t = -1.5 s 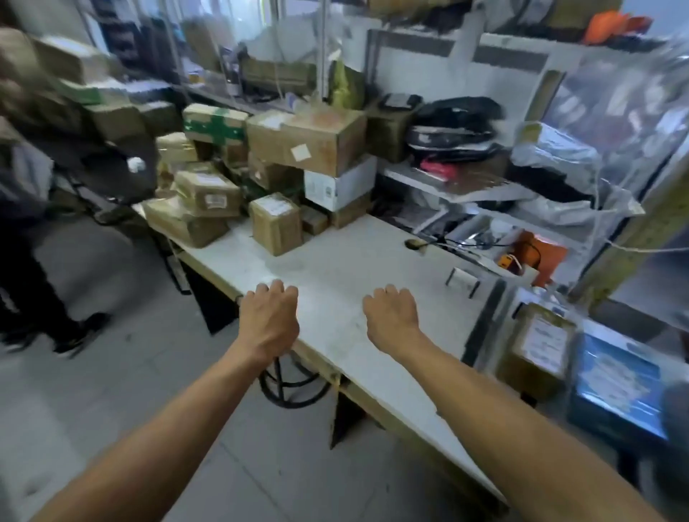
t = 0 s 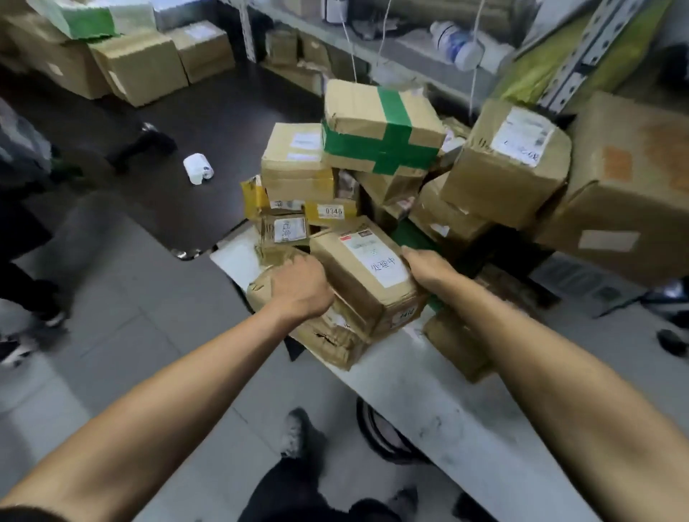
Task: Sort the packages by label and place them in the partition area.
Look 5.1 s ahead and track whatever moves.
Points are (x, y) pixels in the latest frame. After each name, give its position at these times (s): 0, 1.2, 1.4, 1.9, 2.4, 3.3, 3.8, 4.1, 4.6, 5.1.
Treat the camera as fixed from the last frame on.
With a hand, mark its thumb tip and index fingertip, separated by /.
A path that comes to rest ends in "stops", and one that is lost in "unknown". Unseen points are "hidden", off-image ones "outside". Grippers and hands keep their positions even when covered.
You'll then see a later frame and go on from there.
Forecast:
brown box with red-marked 处理中 label: (368, 274) hidden hidden hidden hidden outside outside outside outside outside
left hand: (318, 282)/(308, 269) outside outside outside outside outside outside outside outside outside
right hand: (403, 244)/(404, 258) outside unknown

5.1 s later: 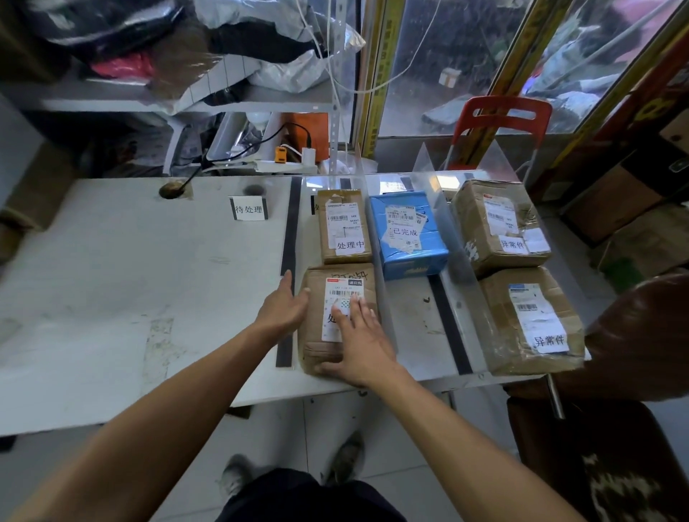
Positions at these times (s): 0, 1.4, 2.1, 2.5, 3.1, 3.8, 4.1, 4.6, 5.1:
brown box with red-marked 处理中 label: (339, 317) (338, 317) (337, 304) stops
left hand: (310, 284)/(290, 268) (296, 270)/(294, 286) outside outside outside outside outside outside outside
right hand: (314, 363)/(337, 298) (322, 364)/(336, 299) (53, 307)/(56, 295) outside outside outside outside outside outside

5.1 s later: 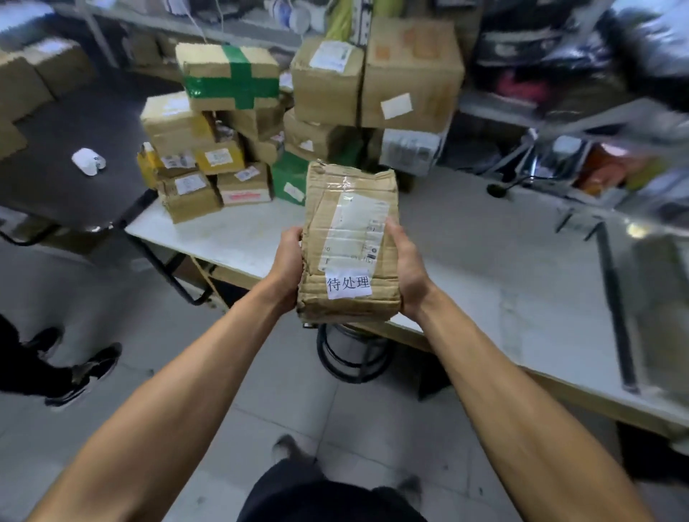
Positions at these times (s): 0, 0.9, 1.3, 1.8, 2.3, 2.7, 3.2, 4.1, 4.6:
worn flat brown box with 待处理 label: (350, 243) (620, 306) (613, 259) (610, 262) stops
small tall brown box with handwritten 处理中 label: (357, 205) (357, 205) (357, 205) (357, 205) (357, 205) (357, 205) (357, 205) (353, 235) (453, 298)
left hand: (311, 234)/(330, 249) (597, 266)/(623, 291) (594, 231)/(608, 248) (597, 242)/(590, 257) (499, 264)/(488, 263) (360, 309)/(356, 311) (348, 252)/(342, 250) (328, 198)/(346, 208) (433, 247)/(453, 269)
right hand: (387, 222)/(350, 232) (675, 294)/(641, 295) (650, 238)/(642, 244) (628, 262)/(632, 253) (528, 257)/(509, 251) (439, 287)/(421, 280) (408, 249)/(401, 240) (367, 205)/(356, 216) (476, 269)/(484, 268)

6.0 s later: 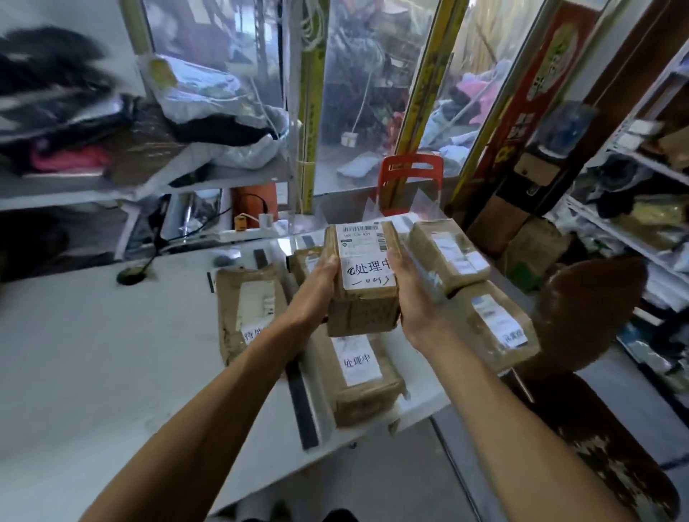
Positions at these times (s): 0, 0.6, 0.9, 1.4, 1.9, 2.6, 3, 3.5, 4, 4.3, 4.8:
small tall brown box with handwritten 处理中 label: (363, 277) (317, 246) stops
left hand: (331, 251)/(348, 251) (313, 226)/(308, 224) (312, 228)/(305, 227) (267, 273)/(272, 272) outside unknown
right hand: (386, 247)/(375, 247) (335, 219)/(329, 222) (335, 221)/(332, 225) (286, 259)/(288, 239) outside outside unknown

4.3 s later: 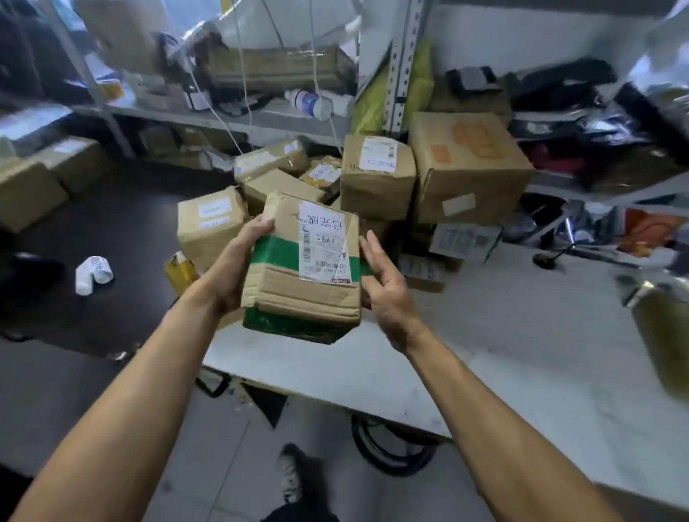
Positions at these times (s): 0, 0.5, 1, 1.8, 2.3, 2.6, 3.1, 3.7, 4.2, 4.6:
cardboard box with green tape cross: (304, 267) (539, 357) outside outside outside outside outside outside stops
left hand: (276, 222)/(293, 229) (528, 323)/(512, 310) outside outside outside outside outside outside (500, 515)/(479, 468) (298, 442)/(297, 413)
right hand: (362, 279)/(366, 236) (610, 415)/(576, 393) outside outside outside outside outside outside (559, 387)/(538, 373) (376, 353)/(365, 343)

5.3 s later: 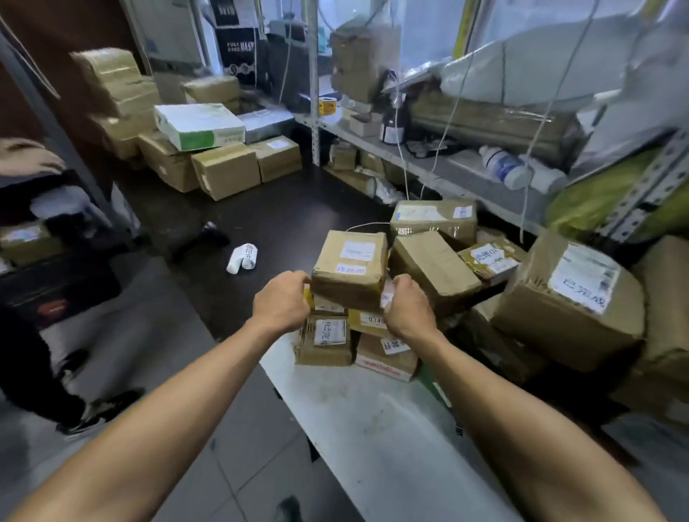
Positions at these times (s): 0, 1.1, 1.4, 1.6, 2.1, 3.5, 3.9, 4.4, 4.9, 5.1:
tan square box with 待处理 label: (350, 269) (407, 321) outside outside hidden hidden hidden hidden hidden hidden
left hand: (309, 296)/(310, 284) (381, 293)/(389, 289) (523, 487)/(523, 452) outside unknown
right hand: (388, 295)/(394, 285) (426, 329)/(455, 314) outside outside unknown

